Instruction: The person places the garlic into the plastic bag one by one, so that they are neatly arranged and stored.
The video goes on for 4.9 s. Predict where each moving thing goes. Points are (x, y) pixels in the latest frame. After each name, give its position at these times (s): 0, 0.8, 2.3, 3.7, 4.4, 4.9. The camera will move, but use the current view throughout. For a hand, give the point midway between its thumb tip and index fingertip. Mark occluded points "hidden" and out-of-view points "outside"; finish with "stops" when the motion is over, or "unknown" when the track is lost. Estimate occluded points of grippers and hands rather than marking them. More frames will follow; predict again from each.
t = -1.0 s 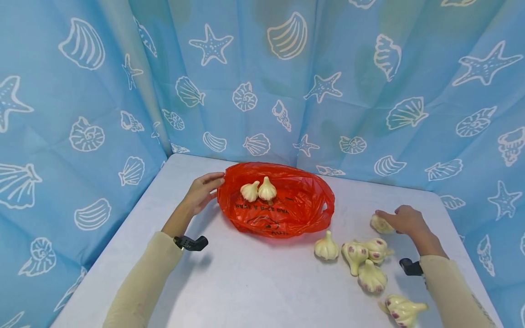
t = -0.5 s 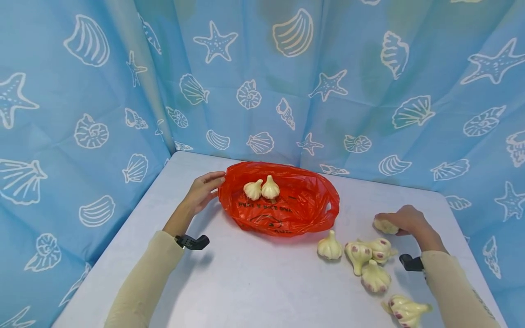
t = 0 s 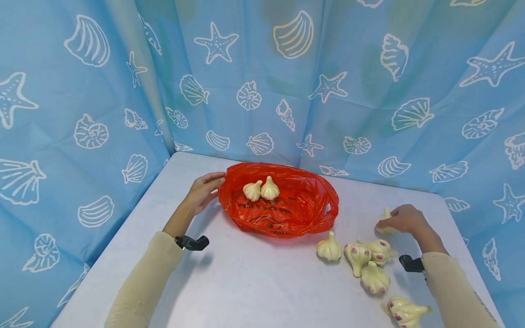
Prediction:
white garlic bulb: (386, 224) (382, 215) (376, 199) (333, 166) (298, 175) (290, 184)
right hand: (386, 218) (378, 214) (373, 198) (332, 167) (300, 174) (292, 183)

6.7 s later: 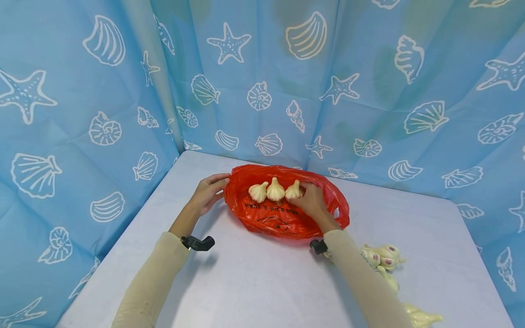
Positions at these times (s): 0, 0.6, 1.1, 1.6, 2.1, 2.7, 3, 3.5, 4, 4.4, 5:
right hand: (294, 192) (292, 193) (293, 192) (295, 189) (300, 189) (305, 189) (313, 185) (354, 184) (376, 209) (380, 228) (384, 241)

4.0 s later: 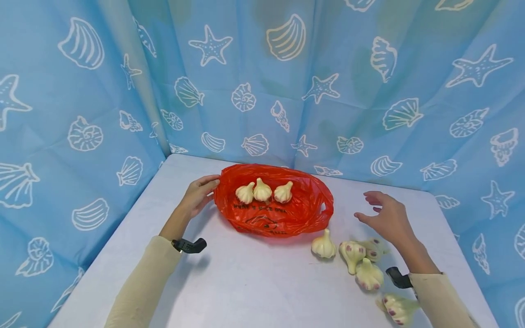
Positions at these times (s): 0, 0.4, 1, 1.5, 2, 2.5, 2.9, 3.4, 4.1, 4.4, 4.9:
purple-spotted garlic bulb: (373, 250) (373, 250) (373, 250) (377, 252) (378, 252) (381, 240) (377, 235) (375, 229) stops
right hand: (359, 204) (364, 222) (368, 234) (373, 245) (372, 247) (376, 234) (374, 230) (374, 221) (370, 231) stops

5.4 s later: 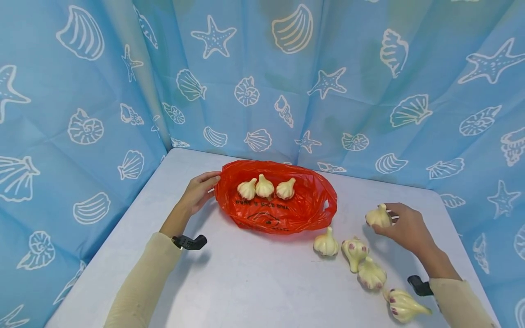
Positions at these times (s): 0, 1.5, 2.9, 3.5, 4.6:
purple-spotted garlic bulb: (378, 218) (343, 170) (302, 188) (301, 190) (301, 195)
right hand: (377, 215) (340, 171) (303, 186) (302, 188) (302, 197)

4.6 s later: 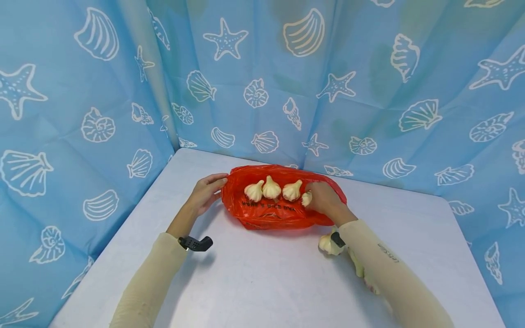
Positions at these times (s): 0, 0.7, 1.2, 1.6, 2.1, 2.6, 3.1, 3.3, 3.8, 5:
right hand: (308, 199) (307, 198) (307, 191) (307, 193) (308, 190) (309, 188) (310, 187) (313, 187) (337, 187) (341, 228)

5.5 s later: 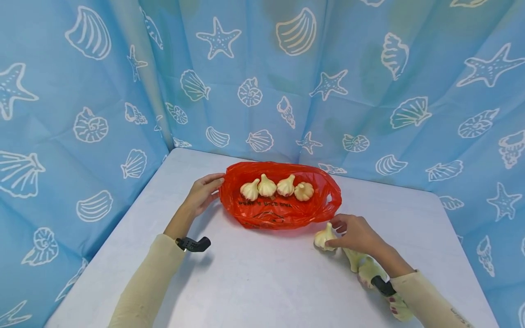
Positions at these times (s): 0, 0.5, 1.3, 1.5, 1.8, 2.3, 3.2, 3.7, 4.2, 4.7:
white garlic bulb: (326, 239) (325, 239) (324, 238) (324, 238) (326, 238) (325, 226) (296, 196) (272, 190) (258, 196) (252, 203)
right hand: (327, 231) (323, 233) (322, 234) (323, 234) (324, 235) (323, 225) (297, 197) (273, 189) (261, 195) (256, 204)

